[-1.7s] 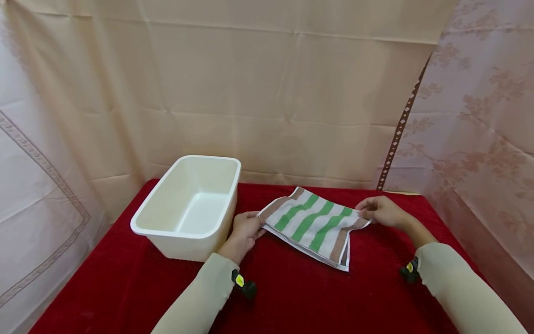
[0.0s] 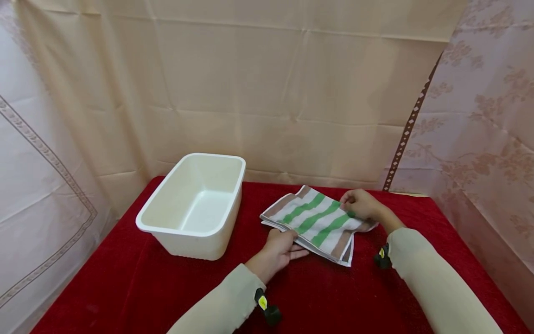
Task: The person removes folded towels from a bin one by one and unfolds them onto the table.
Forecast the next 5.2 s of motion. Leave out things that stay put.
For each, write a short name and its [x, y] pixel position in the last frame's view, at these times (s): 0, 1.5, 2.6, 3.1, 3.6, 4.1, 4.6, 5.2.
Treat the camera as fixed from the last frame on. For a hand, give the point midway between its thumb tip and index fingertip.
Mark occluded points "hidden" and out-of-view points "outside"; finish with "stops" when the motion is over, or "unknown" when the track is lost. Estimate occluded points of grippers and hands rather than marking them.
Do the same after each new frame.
left hand: [298, 232] [306, 244] [307, 245] [298, 231] [277, 219] [276, 239] [275, 235] [276, 233]
right hand: [343, 207] [332, 208] [326, 196] [334, 185] [342, 189] [340, 206] [341, 227] [345, 229]

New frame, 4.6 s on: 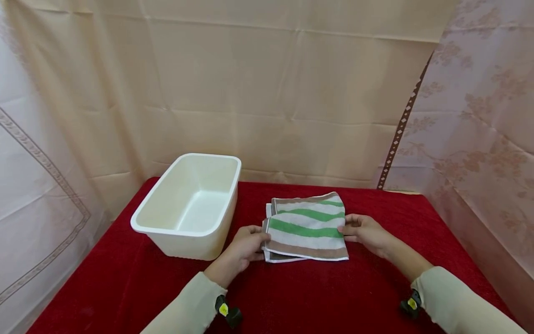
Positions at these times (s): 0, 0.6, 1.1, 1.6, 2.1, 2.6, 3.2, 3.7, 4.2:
left hand: [271, 234] [273, 232] [274, 249] [275, 247] [269, 236] [270, 218] [271, 209] [274, 206] [278, 201]
right hand: [337, 225] [341, 227] [346, 241] [356, 245] [353, 240] [350, 212] [338, 202] [335, 201] [334, 201]

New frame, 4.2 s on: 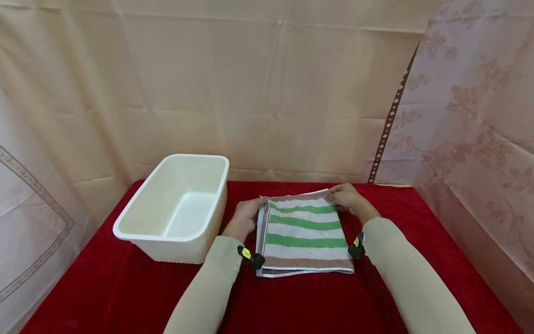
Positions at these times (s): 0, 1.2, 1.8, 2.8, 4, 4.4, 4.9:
left hand: [269, 200] [259, 201] [258, 216] [257, 227] stops
right hand: [325, 197] [323, 192] [325, 191] [294, 214] [261, 235] [260, 248] [261, 258]

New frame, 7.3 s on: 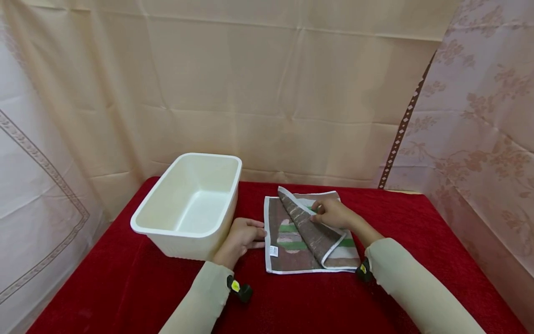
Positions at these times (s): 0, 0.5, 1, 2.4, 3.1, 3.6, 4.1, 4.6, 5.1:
green, white and brown striped towel: [311, 232] [311, 232] [315, 231] [316, 231] [324, 232] [325, 232] [327, 232] [338, 232] [341, 232]
right hand: [312, 215] [319, 214] [344, 220] [343, 203] [369, 214] [376, 231] [381, 231] [402, 237] [408, 232]

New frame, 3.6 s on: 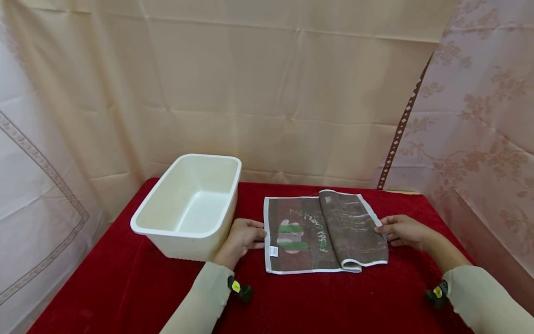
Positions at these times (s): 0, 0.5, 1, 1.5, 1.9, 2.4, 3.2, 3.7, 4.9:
green, white and brown striped towel: [325, 232] [326, 232] [337, 232] [340, 232] [341, 232] [340, 232] [343, 232] [343, 232] [348, 233]
right hand: [375, 231] [380, 231] [401, 237] [407, 232] [393, 211] [381, 211] unknown

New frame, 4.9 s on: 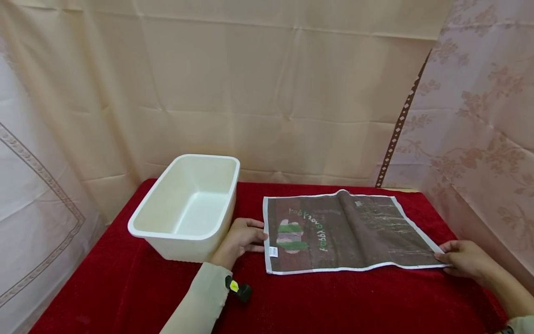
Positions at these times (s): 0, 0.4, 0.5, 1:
right hand: [436, 256] [434, 245] [431, 239] unknown

